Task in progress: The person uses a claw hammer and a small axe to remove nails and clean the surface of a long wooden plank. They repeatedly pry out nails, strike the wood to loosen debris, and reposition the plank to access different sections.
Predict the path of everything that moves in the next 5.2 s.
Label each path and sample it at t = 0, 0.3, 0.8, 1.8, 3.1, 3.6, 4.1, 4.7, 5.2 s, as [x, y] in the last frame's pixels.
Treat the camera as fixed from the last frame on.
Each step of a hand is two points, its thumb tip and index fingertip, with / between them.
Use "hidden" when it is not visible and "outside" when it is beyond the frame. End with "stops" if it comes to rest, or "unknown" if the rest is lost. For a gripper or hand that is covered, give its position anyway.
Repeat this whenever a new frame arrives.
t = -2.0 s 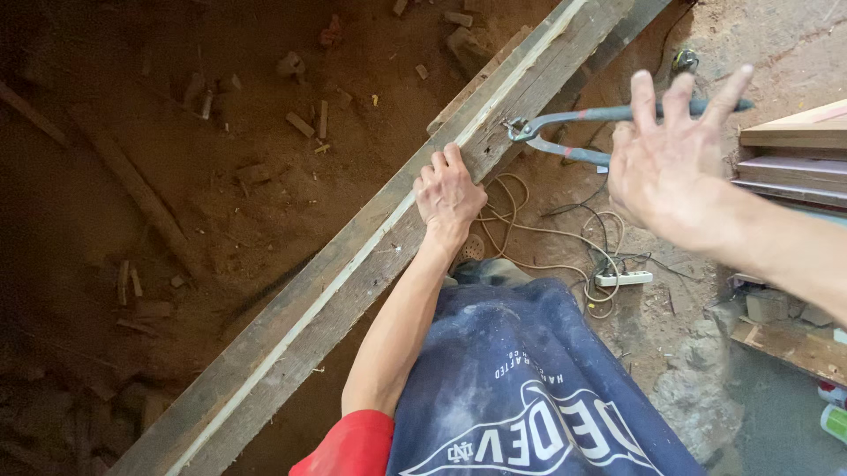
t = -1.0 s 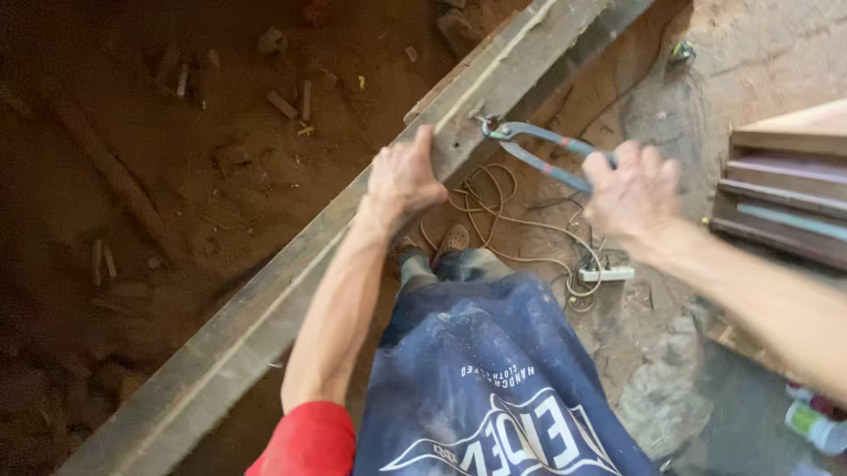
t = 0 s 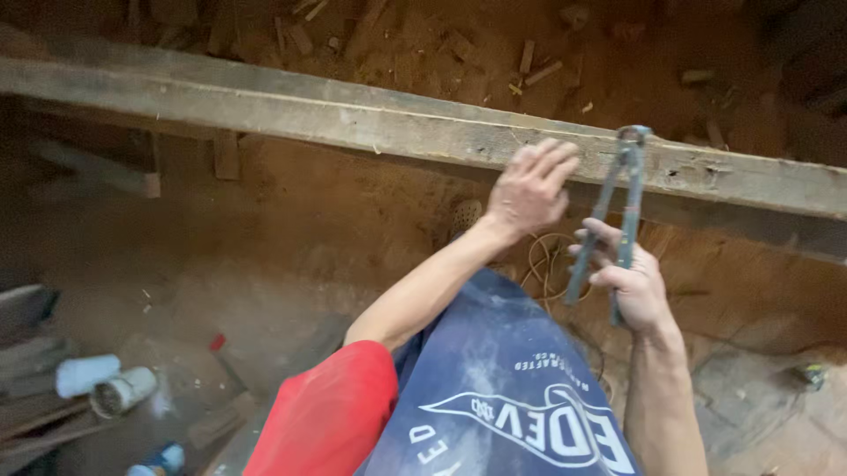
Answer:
long weathered wooden plank: [410, 135] [410, 135] [410, 135] [326, 113] [389, 144] [337, 111] [322, 123] [325, 131] [306, 122]
long-handled metal pincers: [615, 212] [570, 226] [501, 171] [317, 98] [400, 122] [295, 99] [161, 72] [149, 80] [283, 80]
left hand: [563, 191]/[576, 158] [463, 182]/[466, 134] [433, 166]/[427, 136] [239, 87]/[221, 137] [284, 114]/[250, 105] [207, 108]/[171, 95] [104, 98]/[72, 77] [93, 82]/[57, 66] [219, 97]/[199, 58]
right hand: [600, 279]/[588, 223] [568, 287]/[549, 239] [502, 246]/[491, 207] [345, 140]/[334, 112] [419, 161]/[416, 134] [324, 130]/[315, 104] [176, 97]/[169, 81] [158, 105]/[149, 86] [287, 102]/[285, 88]

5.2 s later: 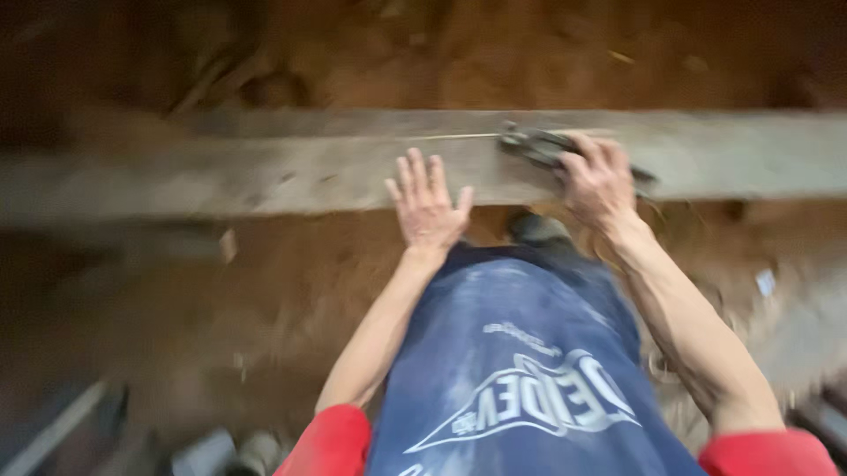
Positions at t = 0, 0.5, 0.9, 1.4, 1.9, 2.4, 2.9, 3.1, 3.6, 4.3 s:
long weathered wooden plank: [384, 172] [546, 179] [544, 178] [542, 180] [547, 190] [551, 172] [617, 149] [613, 146] [644, 161] [690, 155]
long-handled metal pincers: [553, 151] [640, 121] [624, 114] [638, 128] [681, 133] [681, 122] [766, 97] outside outside outside
left hand: [468, 190]/[431, 154] [578, 210]/[572, 131] [569, 191]/[535, 139] [541, 189]/[531, 141] [464, 196]/[472, 166] [489, 177]/[491, 129] [687, 166]/[691, 113] [677, 170]/[689, 119] [744, 176]/[770, 119] outside
right hand: [561, 172]/[564, 159] [635, 156]/[668, 112] [624, 143]/[650, 126] [669, 161]/[673, 127] [719, 156]/[726, 126] [710, 146]/[722, 118] [762, 139]/[795, 117] outside outside outside

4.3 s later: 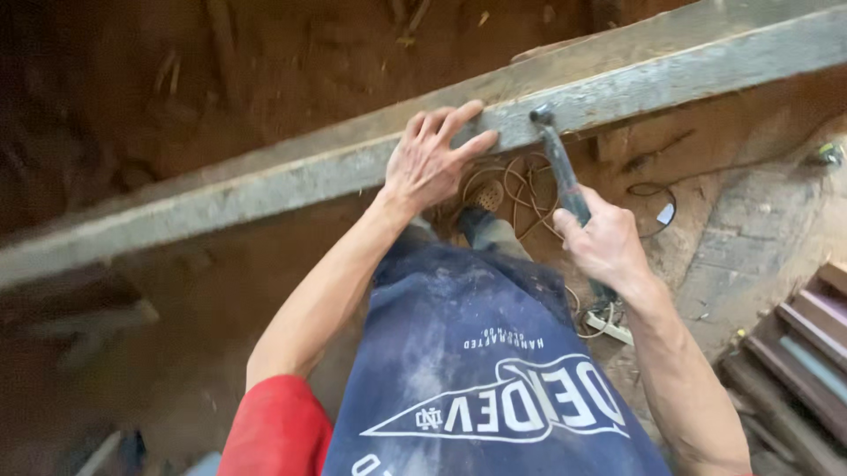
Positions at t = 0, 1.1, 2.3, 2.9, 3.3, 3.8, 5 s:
long weathered wooden plank: [371, 165] [374, 168] [339, 160] stops
long-handled metal pincers: [565, 178] [533, 174] hidden [547, 115] [577, 142] stops
chisel-like screwdriver with grey handle: [655, 151] [655, 151] [655, 151] [655, 151] [655, 151] [655, 151] [700, 223]
left hand: [458, 164]/[493, 136] [451, 160]/[465, 121] [499, 153]/[507, 135] [485, 160]/[482, 153] [582, 237]/[576, 230] [670, 247]/[665, 230] [709, 221]/[721, 210]

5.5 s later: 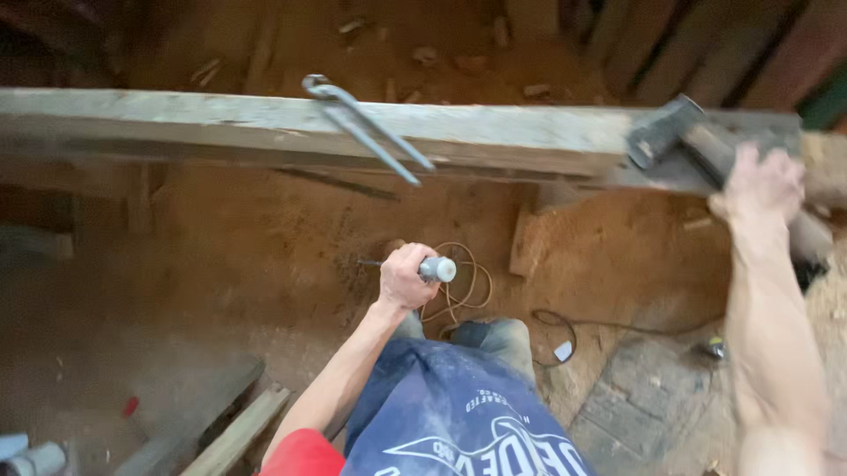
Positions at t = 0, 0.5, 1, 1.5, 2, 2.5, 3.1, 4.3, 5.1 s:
small axe with wooden handle: [708, 152] [533, 211] [342, 102] [287, 51] [236, 44] [339, 132] [312, 128] [348, 37] [437, 214]
chisel-like screwdriver with grey handle: [423, 268] [351, 183] [356, 119] [340, 103] [350, 96] [229, 138] [362, 190] [419, 74] [495, 177]
left hand: [439, 262]/[435, 254] [322, 163]/[307, 165] [298, 103]/[267, 75] [271, 55]/[242, 62] [287, 62]/[267, 61] [155, 76]/[137, 89] [294, 183]/[266, 175] [379, 56]/[349, 39] [401, 196]/[373, 144]
right hand: [712, 193]/[755, 154] [564, 203]/[579, 175] [379, 110]/[403, 89] [336, 80]/[349, 35] [282, 94]/[310, 45] [381, 159]/[387, 147] [354, 137]/[352, 136] [394, 102]/[413, 68] [469, 153]/[470, 148]

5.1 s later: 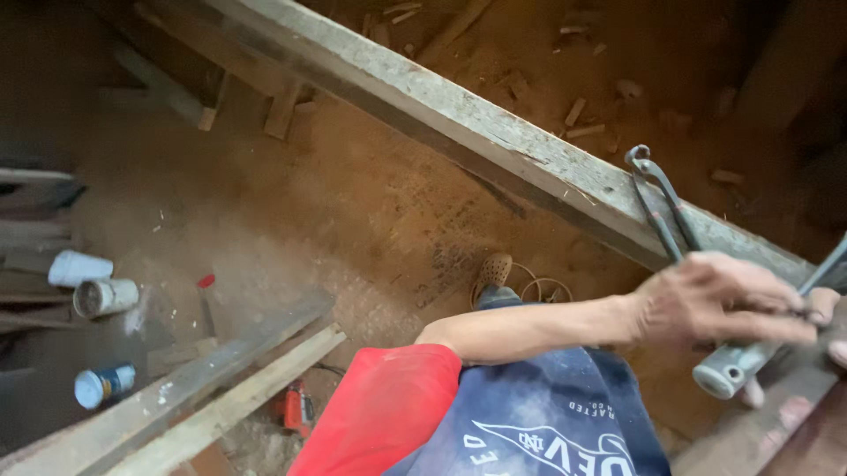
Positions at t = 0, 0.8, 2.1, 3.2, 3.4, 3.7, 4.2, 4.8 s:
long weathered wooden plank: [450, 122] [450, 122] [450, 122] [562, 279] [496, 316] [438, 320] [375, 311] [369, 261]
long-handled metal pincers: [662, 205] [701, 228] outside outside hidden hidden hidden hidden
small axe with wooden handle: [787, 403] [767, 407] outside hidden hidden hidden hidden hidden
chisel-like screwdriver with grey handle: [768, 331] [703, 402] outside hidden hidden hidden hidden hidden
left hand: [762, 371]/[799, 333] [662, 267]/[657, 246] outside [686, 381]/[685, 357] [632, 443]/[615, 415] [552, 460]/[512, 467] [455, 473]/outside outside
right hand: [819, 339]/[815, 329] [754, 386]/[758, 385] outside [737, 423]/[732, 395] outside/[641, 456] [590, 473]/[581, 452] [505, 352]/[501, 355] [364, 180]/[373, 190]

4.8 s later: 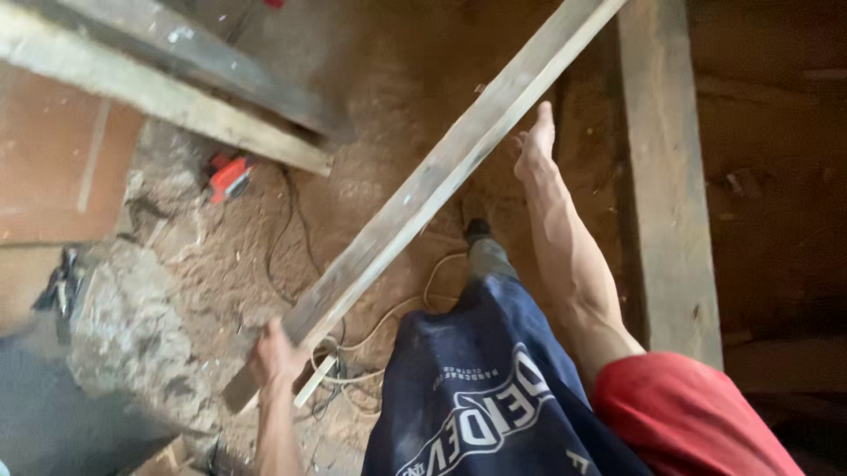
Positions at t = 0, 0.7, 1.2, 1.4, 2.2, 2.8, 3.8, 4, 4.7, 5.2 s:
long weathered wooden plank: [457, 159] [573, 30] [591, 22] [569, 35] [431, 157] outside outside outside [43, 74] hidden
left hand: [311, 343]/[278, 320] [464, 160]/[445, 109] [476, 170]/[461, 123] [463, 172]/[451, 124] [325, 246]/[321, 213] [333, 167]/[307, 134] [141, 125]/[110, 136] [156, 163]/[135, 173] [280, 71]/[281, 82] outside
right hand: [548, 103]/[530, 116] [579, 52]/[551, 44] [564, 82]/[519, 88] [533, 110]/[488, 110] [582, 4]/[539, 27] outside outside outside [407, 20]/[413, 22] outside

